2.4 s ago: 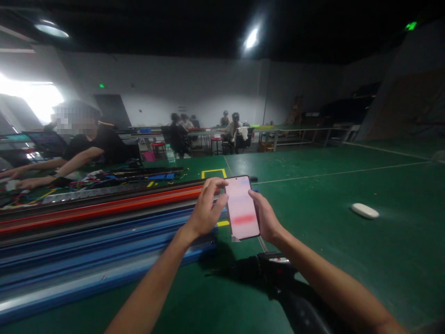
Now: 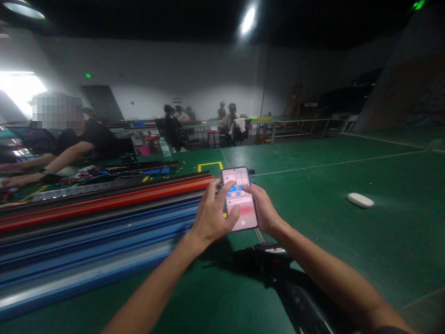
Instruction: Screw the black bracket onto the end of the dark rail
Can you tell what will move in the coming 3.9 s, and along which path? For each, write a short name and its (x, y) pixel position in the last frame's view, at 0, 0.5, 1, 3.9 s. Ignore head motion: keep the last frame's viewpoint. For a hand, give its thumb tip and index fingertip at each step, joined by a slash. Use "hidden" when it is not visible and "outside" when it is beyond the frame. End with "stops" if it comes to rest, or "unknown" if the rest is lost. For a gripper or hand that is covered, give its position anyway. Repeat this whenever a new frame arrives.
smartphone: (239, 199) (240, 198) (245, 194) (313, 201)
left hand: (237, 207)/(233, 183) (236, 207)/(228, 180) (247, 219)/(233, 187) (141, 243)/(143, 232)
right hand: (241, 186)/(239, 183) (242, 184)/(238, 185) (248, 179)/(238, 181) (306, 199)/(314, 202)

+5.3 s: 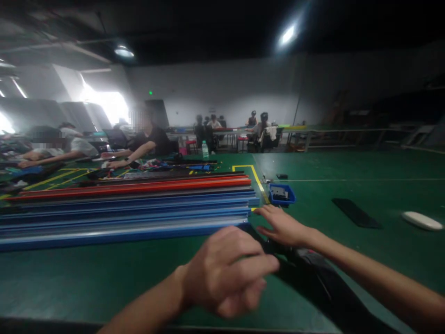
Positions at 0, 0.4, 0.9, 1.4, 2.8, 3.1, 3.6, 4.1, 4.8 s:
dark metal rail: (153, 179) (153, 179) (153, 179) (153, 179) (166, 176) (166, 177) (165, 180) (166, 173) (156, 173)
blue metal rail: (125, 234) (127, 233) (132, 221) (132, 215) (162, 209) stops
left hand: (187, 298)/(186, 280) (162, 226)/(157, 229) (170, 222)/(165, 229) (170, 220)/(167, 229) (181, 187)/(180, 184) (180, 185)/(179, 183) (178, 182)/(178, 179) (177, 177)/(176, 173) (178, 178)/(178, 174)
right hand: (259, 228)/(254, 215) (234, 236)/(236, 230) (249, 227)/(249, 227) (248, 224)/(249, 224) (236, 181)/(236, 179) (237, 181)/(237, 179) unknown

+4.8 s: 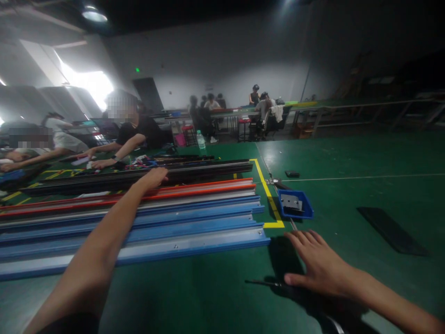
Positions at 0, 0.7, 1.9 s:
black cordless drill: (334, 304) (330, 289) hidden
dark metal rail: (143, 176) (159, 177) (146, 206)
left hand: (168, 181)/(168, 176) (168, 185)/(168, 179) (157, 203)/(158, 204)
right hand: (286, 278)/(284, 237) (324, 294)/(309, 270) (246, 199)/(247, 198)

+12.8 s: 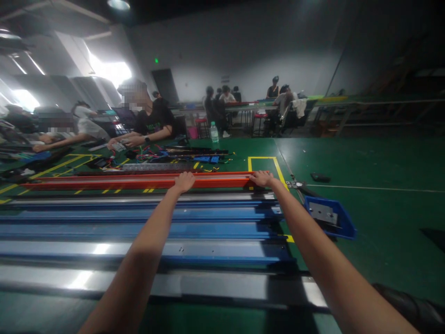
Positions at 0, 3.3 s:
gray metal rail: (143, 199) (149, 191)
right hand: (250, 179)/(252, 175) (254, 191)/(256, 185)

